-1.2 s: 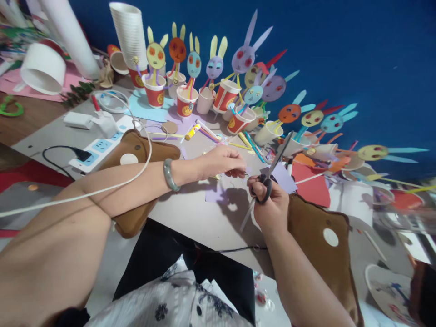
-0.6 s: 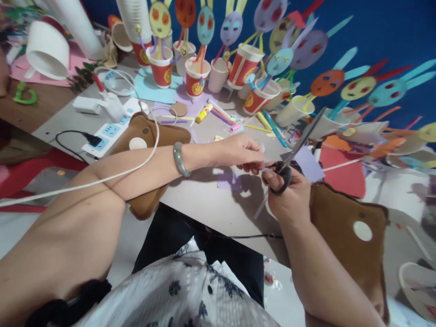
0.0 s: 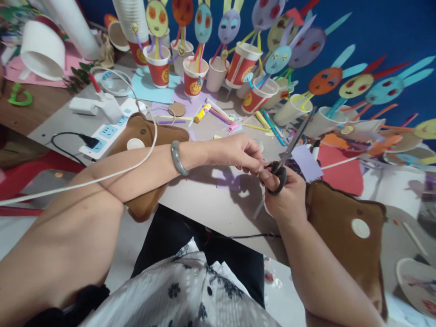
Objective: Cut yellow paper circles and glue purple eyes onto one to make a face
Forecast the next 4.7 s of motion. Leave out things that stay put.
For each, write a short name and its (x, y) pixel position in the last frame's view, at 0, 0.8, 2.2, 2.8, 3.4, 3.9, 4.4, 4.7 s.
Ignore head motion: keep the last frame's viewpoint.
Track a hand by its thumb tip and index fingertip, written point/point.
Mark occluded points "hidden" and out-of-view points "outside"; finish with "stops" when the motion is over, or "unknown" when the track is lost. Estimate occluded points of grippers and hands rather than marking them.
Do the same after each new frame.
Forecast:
black-handled scissors: (283, 162) (289, 159) (292, 159) (273, 165) (269, 168) (268, 168) (267, 166) (290, 158)
tiny purple paper piece: (262, 169) (263, 157) (266, 168) (268, 156) (267, 145) (266, 145) (265, 145) (265, 158)
left hand: (259, 170)/(259, 170) (263, 148)/(263, 150) (263, 167)/(264, 168) (266, 151)/(263, 152) (264, 141)/(258, 142) (263, 141)/(257, 141) (264, 140)/(258, 141) (265, 154)/(263, 156)
right hand: (256, 171)/(260, 173) (264, 170)/(267, 176) (264, 167)/(267, 171) (269, 176)/(261, 180) (267, 183)/(259, 188) (265, 182)/(261, 190) (260, 181)/(259, 187) (270, 169)/(266, 175)

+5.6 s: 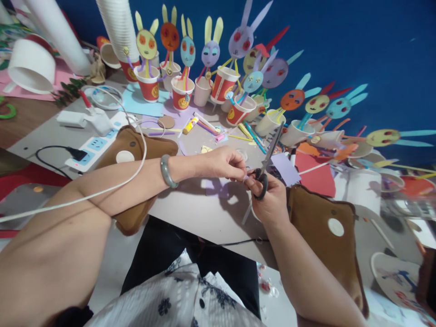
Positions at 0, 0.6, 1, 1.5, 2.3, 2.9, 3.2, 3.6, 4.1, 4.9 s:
black-handled scissors: (266, 164) (268, 166) (266, 166) (263, 167) (268, 167) (255, 173) (248, 177) (248, 176) (247, 176) (267, 169)
tiny purple paper piece: (246, 176) (248, 175) (247, 175) (246, 175) (249, 174) (247, 161) (247, 153) (246, 150) (246, 150) hidden
left hand: (242, 178)/(243, 180) (246, 177)/(245, 176) (243, 176)/(244, 177) (240, 177)/(242, 177) (246, 178)/(245, 177) (245, 156)/(243, 156) (243, 152)/(240, 151) (242, 148)/(240, 149) (243, 149)/(240, 150) (243, 145)/(242, 145)
right hand: (243, 178)/(246, 180) (246, 175)/(250, 179) (243, 177)/(247, 178) (240, 179)/(245, 181) (245, 175)/(247, 177) (250, 186)/(242, 188) (244, 191)/(239, 194) (245, 191)/(240, 194) (243, 190)/(241, 196) (248, 184)/(248, 190)

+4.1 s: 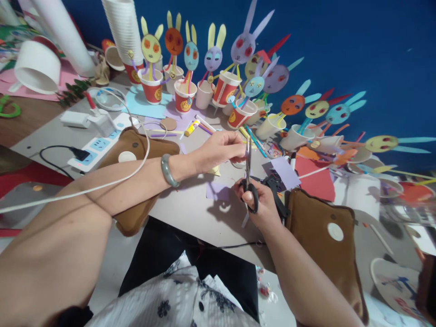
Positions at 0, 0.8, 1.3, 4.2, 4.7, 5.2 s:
black-handled scissors: (247, 179) (267, 173) (266, 178) (257, 179) (264, 178) (268, 177)
left hand: (245, 152)/(241, 153) (244, 148)/(243, 148) (195, 177)/(196, 177) unknown
right hand: (244, 193)/(241, 198) (248, 187)/(249, 193) (241, 192)/(247, 197) (236, 191)/(240, 196) (242, 190)/(245, 196) (246, 186)/(249, 194)

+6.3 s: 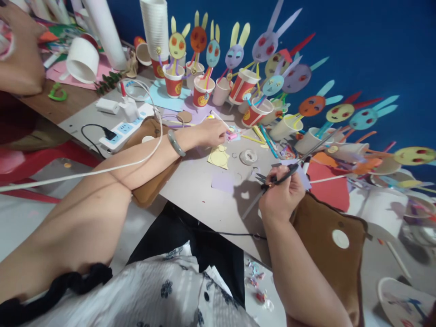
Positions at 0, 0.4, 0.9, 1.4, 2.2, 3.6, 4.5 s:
black-handled scissors: (294, 169) (277, 168) (287, 171) (289, 166) (314, 169) (270, 163) (285, 245)
yellow paper with drawn circles: (219, 158) (219, 158) (220, 159) (249, 161) (271, 156) (261, 133) (257, 131)
left hand: (222, 138)/(218, 143) (225, 144)/(217, 145) (217, 148)/(216, 147) (252, 149)/(243, 146) (270, 170)/(269, 168) (265, 147)/(261, 148) (258, 143)/(254, 143)
right hand: (283, 163)/(277, 175) (265, 169)/(262, 182) (274, 166)/(278, 176) (258, 168)/(269, 168) (277, 165)/(289, 171) (252, 174)/(254, 179) (289, 264)/(302, 269)

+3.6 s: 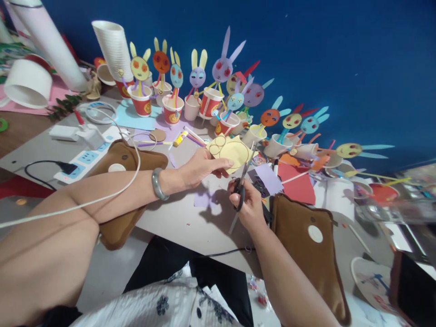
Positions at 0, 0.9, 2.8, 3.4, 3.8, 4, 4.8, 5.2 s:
black-handled scissors: (243, 177) (272, 252) (326, 212) (304, 192) (295, 184) (297, 168) (256, 173) (239, 177)
yellow paper with drawn circles: (230, 153) (225, 150) (225, 150) (229, 168) (221, 140) (211, 123) (223, 140) (225, 146)
larger purple paper sheet: (269, 179) (269, 179) (269, 179) (282, 184) (291, 187) stops
left hand: (235, 165)/(233, 165) (229, 160)/(226, 160) (226, 161)/(226, 161) (228, 183)/(228, 180) (222, 149)/(221, 151) (216, 133)/(215, 137) (227, 150)/(220, 156) (230, 154)/(224, 164)
right hand: (229, 192)/(232, 193) (277, 272)/(290, 274) (282, 202)/(293, 196) unknown

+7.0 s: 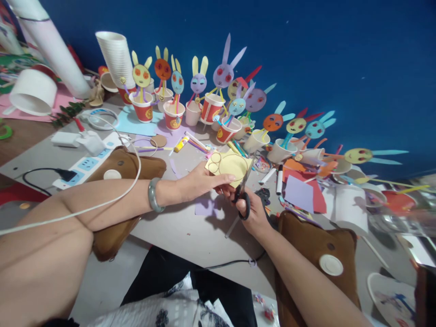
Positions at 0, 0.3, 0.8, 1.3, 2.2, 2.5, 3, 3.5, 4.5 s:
yellow paper with drawn circles: (228, 166) (228, 166) (228, 167) (228, 166) (228, 162) (229, 162) (230, 160) (229, 160) (230, 157)
left hand: (244, 178)/(236, 184) (244, 176)/(235, 185) (246, 177)/(236, 183) (246, 178)/(232, 184) (241, 175)/(232, 178) (244, 176)/(233, 178) (238, 173)/(230, 179) (235, 172)/(231, 179) (232, 170)/(230, 175)

